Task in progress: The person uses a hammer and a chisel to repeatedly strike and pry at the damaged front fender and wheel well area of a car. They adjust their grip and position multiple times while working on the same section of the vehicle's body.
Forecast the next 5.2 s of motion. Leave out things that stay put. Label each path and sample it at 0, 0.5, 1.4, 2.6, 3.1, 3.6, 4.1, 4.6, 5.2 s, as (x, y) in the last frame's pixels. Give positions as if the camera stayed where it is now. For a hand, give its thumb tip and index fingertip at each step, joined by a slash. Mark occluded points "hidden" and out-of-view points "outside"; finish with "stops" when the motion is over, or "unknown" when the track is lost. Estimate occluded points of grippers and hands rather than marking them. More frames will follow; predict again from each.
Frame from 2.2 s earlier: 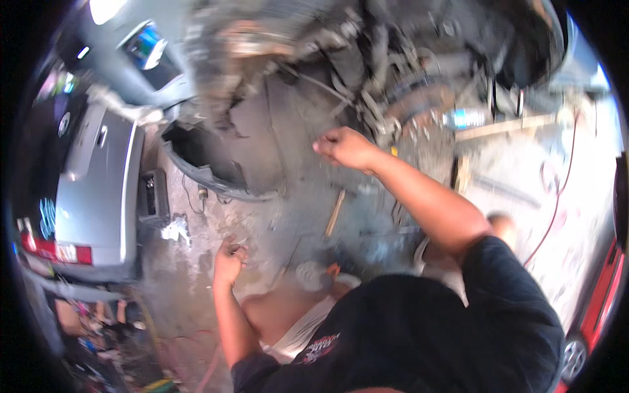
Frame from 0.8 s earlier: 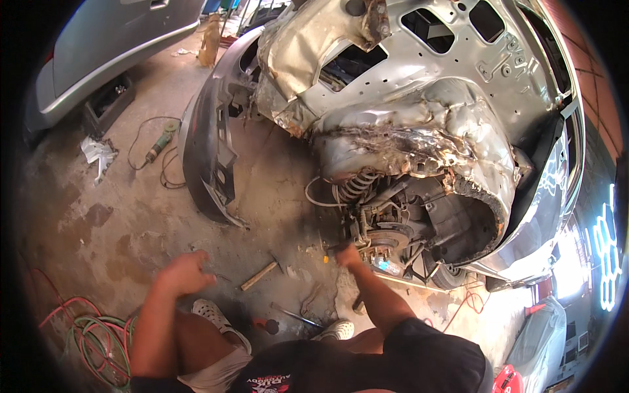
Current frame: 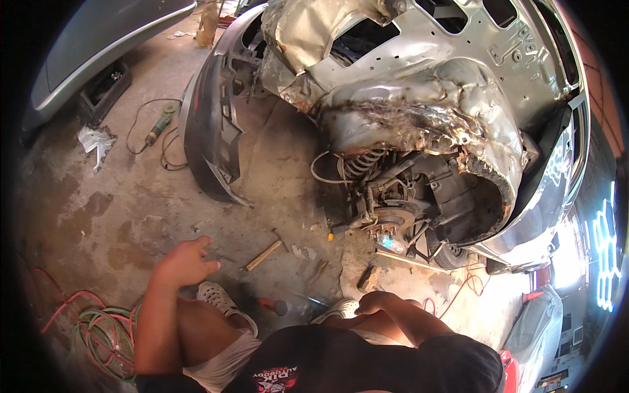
sledgehammer with orange and black handle: (268, 304) (268, 304) hidden (236, 174) (262, 149) (265, 137) (269, 139) (259, 152) (264, 170)
left hand: (214, 267)/(207, 241) (211, 270)/(205, 247) (254, 250)/(248, 228) (255, 172)/(250, 168) (282, 150)/(278, 145) (282, 144)/(285, 141) (287, 140)/(288, 137) (282, 150)/(284, 147) (289, 155)/(292, 150)
right hand: (355, 315)/(363, 309) (356, 322)/(357, 320) (281, 291)/(279, 293) (247, 190)/(252, 184) (267, 171)/(270, 162) (273, 163)/(275, 155) (281, 165)/(283, 155) (278, 170)/(279, 163) (280, 171)/(281, 162)

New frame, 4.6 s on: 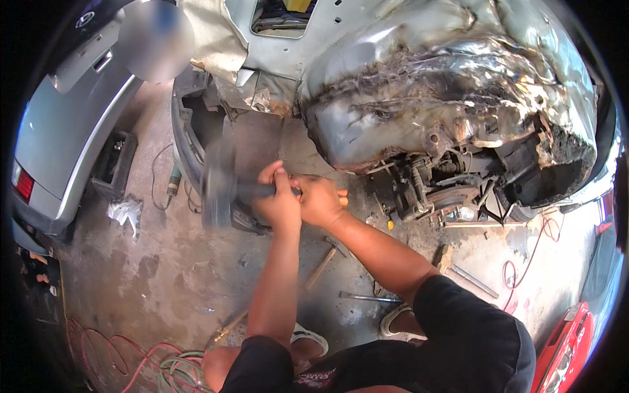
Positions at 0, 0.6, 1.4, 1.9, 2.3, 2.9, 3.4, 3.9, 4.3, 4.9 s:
sledgehammer with orange and black handle: (254, 191) (269, 208) (269, 179) (279, 140) (266, 141) (273, 169) (264, 191) (275, 147) (278, 201) (230, 297)
left hand: (284, 173)/(286, 167) (296, 174)/(298, 166) (297, 161)/(300, 154) (302, 140)/(308, 135) (294, 142)/(298, 139) (299, 159)/(306, 156) (291, 163)/(296, 157) (301, 145)/(308, 142) (302, 194)/(304, 188) (212, 241)/(217, 238)
right hand: (291, 193)/(292, 184) (295, 193)/(293, 182) (309, 183)/(308, 169) (303, 169)/(309, 161) (298, 171)/(301, 156) (300, 182)/(304, 172) (297, 185)/(298, 171) (300, 170)/(302, 168) (313, 225)/(315, 215) (341, 320)/(342, 296)

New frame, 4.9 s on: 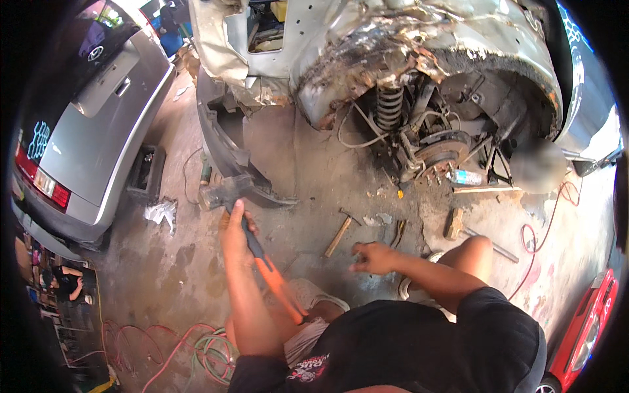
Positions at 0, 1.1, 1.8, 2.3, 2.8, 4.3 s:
sledgehammer with orange and black handle: (254, 246) (231, 278) (231, 289) (247, 287) (238, 292) (222, 300)
left hand: (238, 200)/(243, 201) (224, 239)/(225, 244) (223, 248)/(224, 255) (231, 241)/(235, 252) (228, 245)/(228, 255) (231, 259)/(230, 261)
right hand: (351, 271)/(353, 252) (482, 389)/(468, 373) outside outside outside (363, 273)/(362, 270)

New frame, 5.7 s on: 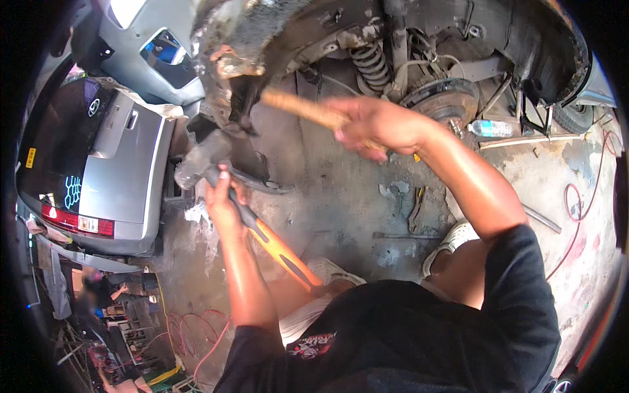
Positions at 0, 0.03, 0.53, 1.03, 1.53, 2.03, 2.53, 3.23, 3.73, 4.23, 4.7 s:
sledgehammer with orange and black handle: (244, 216) (240, 215) (225, 217) (235, 206) (250, 197) (254, 204) (246, 198) (249, 194) (247, 194) (246, 194) (248, 202)
small hammer with wooden handle: (316, 114) (320, 104) (332, 90) (369, 55) (322, 119) (307, 141) (305, 127) (301, 124) (286, 150) (352, 87) (306, 112)
left hand: (220, 173)/(225, 165) (217, 173)/(221, 165) (203, 170)/(207, 161) (217, 160)/(214, 153) (232, 164)/(222, 157) (234, 168)/(228, 165) (224, 160)/(218, 158) (225, 158)/(217, 154) (225, 155)/(220, 150) (226, 161)/(219, 161) (216, 168)/(218, 172)
right hand: (349, 114)/(335, 106) (345, 132)/(326, 123) (355, 102)/(337, 96) (370, 68)/(366, 69) (350, 132)/(336, 134) (330, 173)/(317, 171) (325, 170)/(318, 171) (323, 156)/(321, 162) (311, 167)/(306, 166) (356, 107)/(347, 105) (345, 120)/(318, 91)

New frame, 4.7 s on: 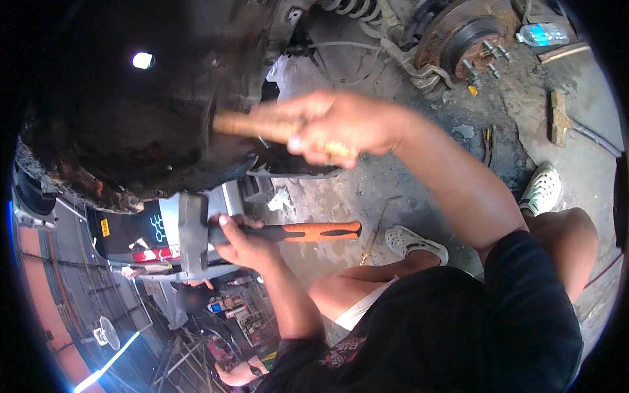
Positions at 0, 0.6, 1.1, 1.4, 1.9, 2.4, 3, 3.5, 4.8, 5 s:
sledgehammer with orange and black handle: (263, 233) (266, 230) (262, 233) (258, 235) (250, 235) (242, 239) (234, 255) (256, 246) (250, 233) (254, 234)
small hammer with wooden handle: (270, 131) (267, 131) (255, 177) (250, 172) (261, 121) (279, 88) (259, 99) (312, 52) (258, 144) (274, 104)
left hand: (221, 220)/(227, 219) (227, 218)/(236, 218) (221, 226)/(222, 223) (218, 222)/(218, 216) (213, 218)/(213, 213) (209, 215)/(210, 214) (189, 219)/(191, 211) (221, 211)/(223, 208) stops
right hand: (293, 138)/(261, 108) (300, 143)/(264, 116) (287, 152)/(257, 121) (286, 175)/(253, 140) (303, 147)/(275, 106) (286, 120)/(272, 94) (296, 104)/(266, 85) (311, 73)/(310, 49) (292, 194)/(288, 187) (304, 125)/(300, 126)

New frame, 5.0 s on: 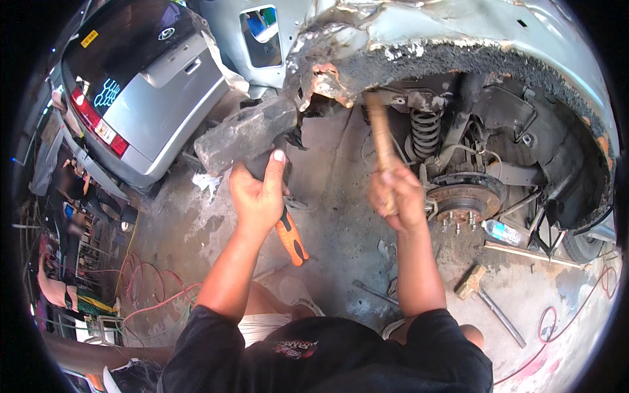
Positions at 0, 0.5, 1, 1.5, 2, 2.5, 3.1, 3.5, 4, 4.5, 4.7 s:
sledgehammer with orange and black handle: (273, 195) (272, 200) (277, 194) (274, 183) (272, 185) (274, 187) (277, 195) (275, 193) (281, 196) (295, 197) (296, 198)
small hammer with wooden handle: (382, 144) (398, 152) (411, 131) (376, 129) (368, 122) (372, 119) (330, 160) (380, 123) (330, 150) (342, 155) (385, 118)
left hand: (277, 154)/(271, 154) (272, 160)/(269, 161) (272, 161)/(271, 162) (231, 139)/(253, 142) (229, 127)/(251, 139) (234, 125)/(254, 139) (242, 140)/(255, 150) (242, 140)/(254, 155) (244, 143)/(259, 158) (261, 156)/(273, 166) (256, 155)/(275, 169)
right hand: (385, 171)/(377, 168) (367, 179)/(364, 177) (419, 150)/(416, 123) (384, 145)/(382, 114) (376, 135)/(377, 109) (341, 160)/(344, 122) (339, 161)/(339, 125) (372, 138)/(373, 111) (345, 165)/(333, 135) (345, 156)/(345, 135) (364, 143)/(359, 128)

